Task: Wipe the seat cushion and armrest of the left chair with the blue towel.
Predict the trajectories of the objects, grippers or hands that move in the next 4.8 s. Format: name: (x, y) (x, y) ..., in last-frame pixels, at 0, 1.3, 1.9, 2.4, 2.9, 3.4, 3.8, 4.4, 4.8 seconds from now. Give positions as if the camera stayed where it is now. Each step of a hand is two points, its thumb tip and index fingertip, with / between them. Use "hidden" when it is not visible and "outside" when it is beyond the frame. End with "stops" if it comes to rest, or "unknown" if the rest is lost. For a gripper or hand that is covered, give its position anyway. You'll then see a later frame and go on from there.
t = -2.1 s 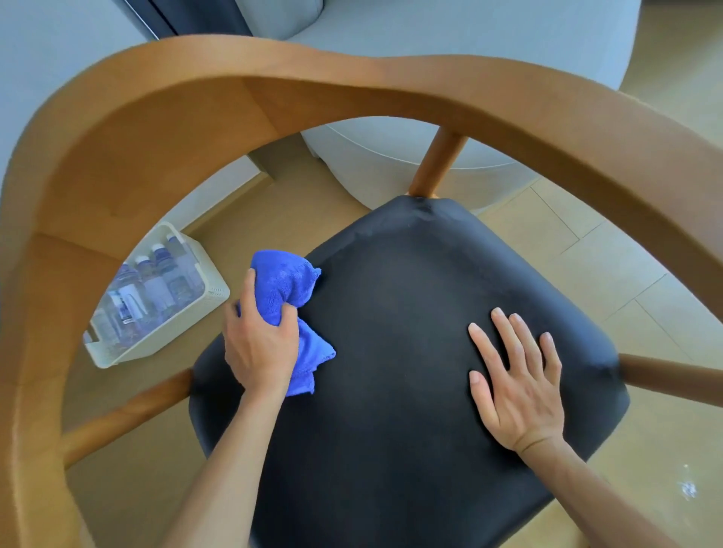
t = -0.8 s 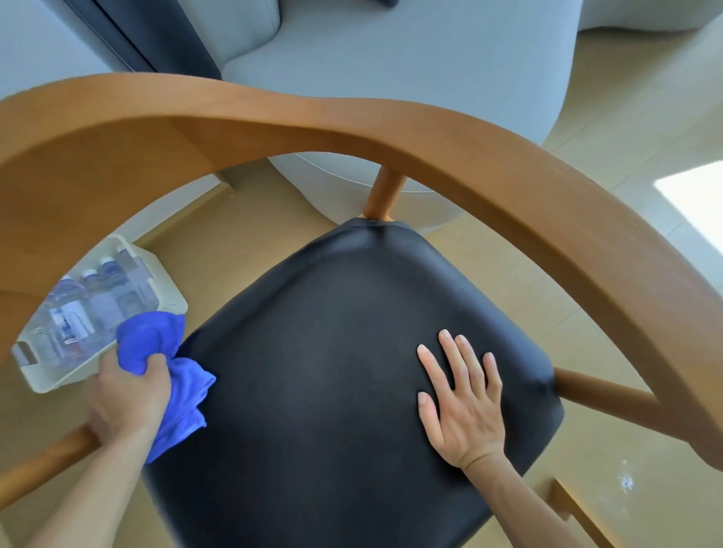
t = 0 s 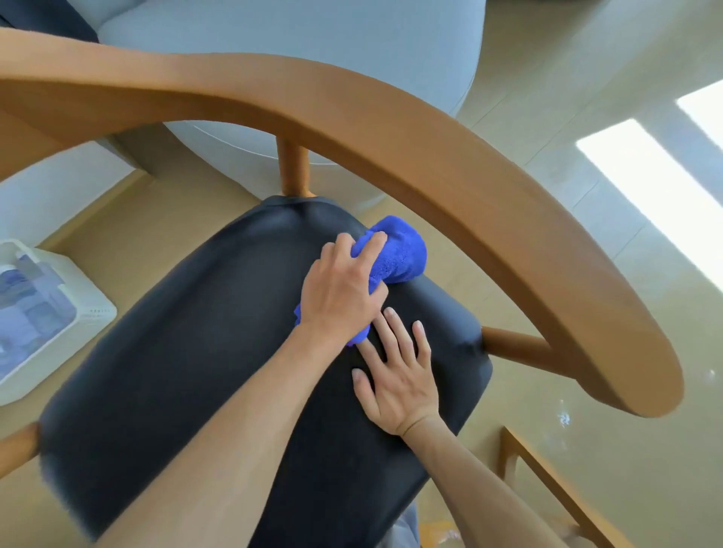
blue towel: (375, 271) (317, 444) (162, 513) (368, 504) (310, 458) (388, 345) (383, 335) (437, 358) (295, 374)
left hand: (373, 277)/(373, 233) (317, 479)/(300, 416) (168, 527)/(113, 514) (402, 530)/(345, 475) (271, 489)/(271, 461) (262, 497)/(192, 449) (261, 497)/(196, 447) (246, 503)/(192, 451) outside/(214, 536)
right hand: (360, 363)/(361, 327) (362, 360)/(359, 320) (360, 360)/(358, 318) (360, 362)/(358, 323) (277, 515)/(310, 432) (406, 370)/(380, 335) (369, 364)/(371, 316) (452, 393)/(443, 352) (277, 407)/(278, 359)

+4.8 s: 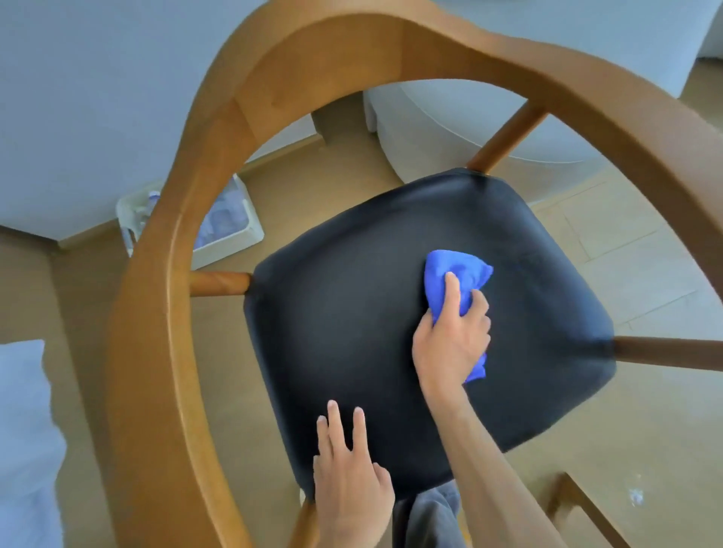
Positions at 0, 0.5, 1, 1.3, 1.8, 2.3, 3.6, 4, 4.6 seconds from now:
blue towel: (456, 299) (343, 268) (443, 322) (366, 378) outside outside (135, 490) outside (123, 344)
left hand: (373, 452)/(353, 397) (377, 436)/(356, 384) (362, 429)/(345, 387) (283, 473)/(295, 433) outside (35, 506)/(50, 448) (187, 221)/(201, 155) (189, 220)/(200, 154) (206, 127)/(245, 59)
right hand: (431, 321)/(446, 283) (359, 285)/(327, 258) (433, 321)/(441, 280) (351, 373)/(363, 311) outside outside (107, 487)/(151, 468) outside (89, 305)/(153, 348)

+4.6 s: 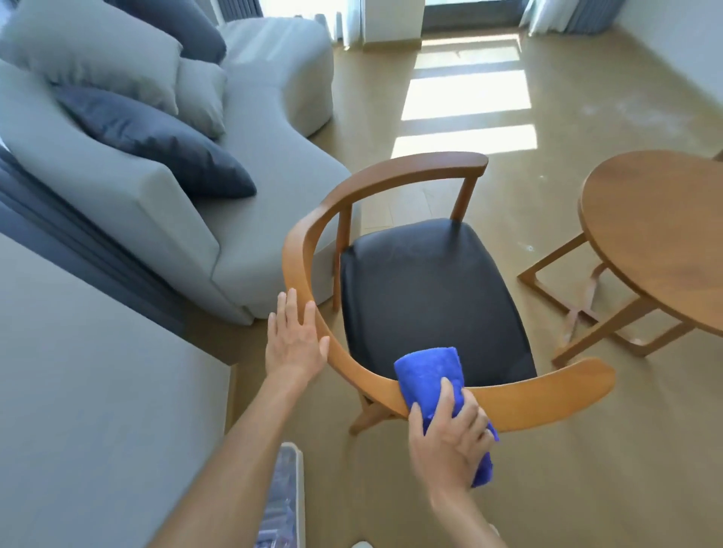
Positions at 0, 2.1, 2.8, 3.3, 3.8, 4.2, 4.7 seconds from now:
blue towel: (438, 401) (462, 390) (323, 323) (340, 331) (296, 249) (350, 336) (306, 252)
left hand: (329, 330)/(309, 295) (330, 327)/(306, 276) (285, 342)/(293, 287) (350, 371)/(332, 327) (300, 246)/(279, 226) (360, 361)/(347, 324) (312, 258)/(297, 232)
right hand: (416, 409)/(439, 397) (449, 397)/(475, 381) (318, 345)/(295, 311) (388, 387)/(400, 392) (381, 370)/(410, 389) (384, 369)/(396, 380) (387, 376)/(393, 362)

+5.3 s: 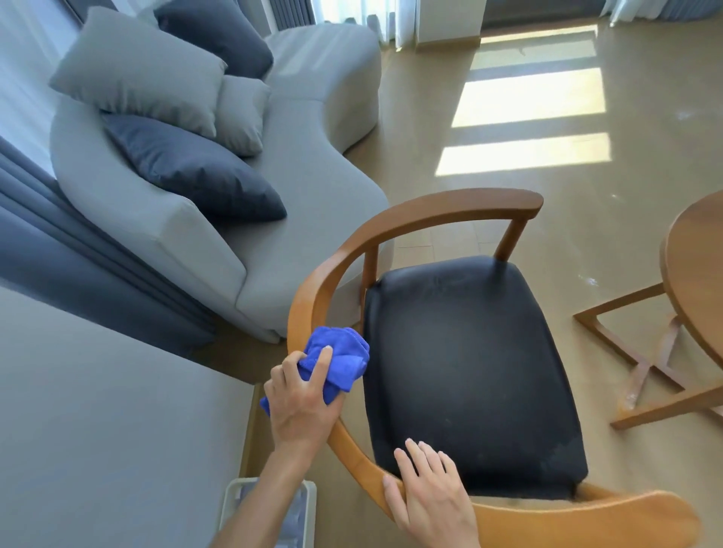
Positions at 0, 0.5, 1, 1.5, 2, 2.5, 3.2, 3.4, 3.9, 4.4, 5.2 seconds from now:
blue towel: (328, 362) (316, 320) (309, 325) (307, 273) (401, 204) (422, 198) (474, 197) (530, 191) (447, 192) (316, 262) (316, 265)
left hand: (340, 388)/(324, 350) (327, 336)/(302, 307) (249, 317)/(276, 318) (317, 307)/(296, 293) (335, 318)/(315, 294) (332, 317)/(313, 292) (330, 318)/(315, 294) (329, 315)/(314, 293) (329, 320)/(315, 293) (326, 316)/(313, 293) (317, 311)/(303, 292)
right hand: (393, 464)/(400, 469) (382, 455)/(384, 452) (284, 333)/(311, 293) (314, 281)/(304, 256) (408, 217)/(402, 197) (410, 202)/(421, 186) (476, 212)/(480, 191) (524, 193)/(538, 180) (426, 185)/(440, 181) (311, 266)/(307, 257) (311, 267)/(308, 253)

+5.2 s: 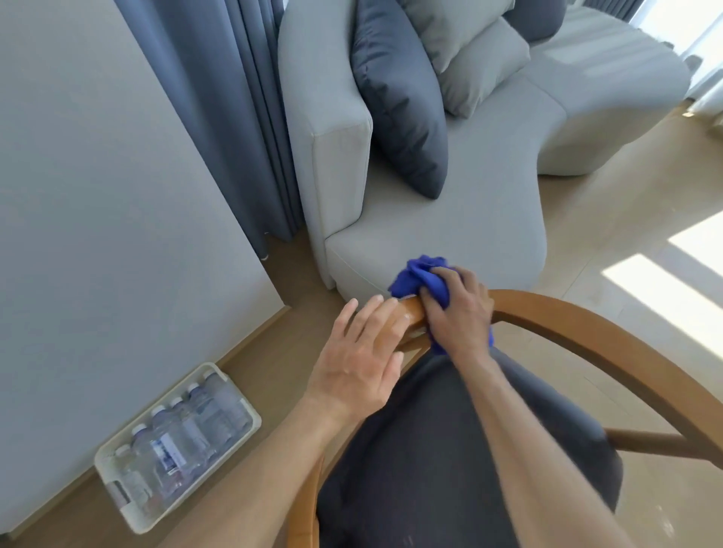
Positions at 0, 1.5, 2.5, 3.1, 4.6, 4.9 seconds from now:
blue towel: (432, 292) outside outside (590, 479) (575, 455) (446, 445)
left hand: (396, 351)/(399, 316) outside (412, 457)/(417, 432) (405, 451)/(409, 422) (422, 478)/(408, 422) (421, 483)/(406, 425)
right hand: (426, 290)/(435, 272) outside outside (590, 493)/(597, 463) (564, 453)/(579, 434) (448, 473)/(438, 445)

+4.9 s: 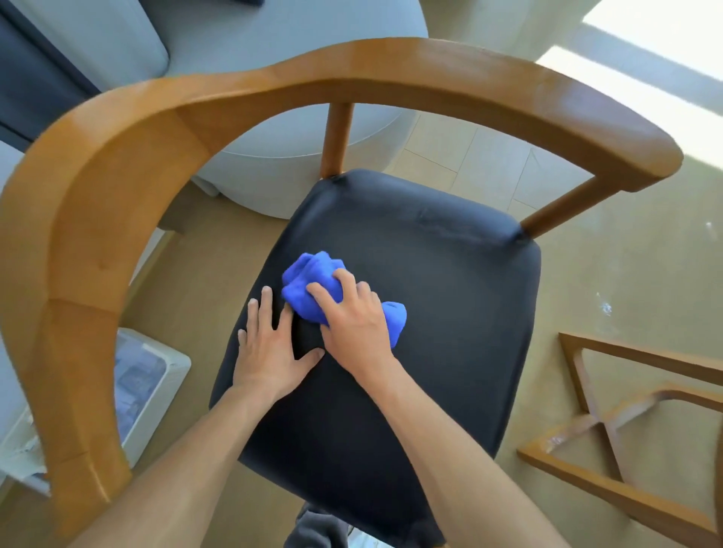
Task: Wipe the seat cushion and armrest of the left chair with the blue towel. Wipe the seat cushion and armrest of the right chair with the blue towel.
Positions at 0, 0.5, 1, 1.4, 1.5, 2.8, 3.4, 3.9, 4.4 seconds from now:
blue towel: (333, 296) (483, 417) outside hidden hidden hidden hidden hidden hidden
left hand: (320, 347)/(288, 294) (369, 379)/(359, 332) outside unknown
right hand: (342, 324)/(324, 299) (490, 427)/(483, 383) outside unknown

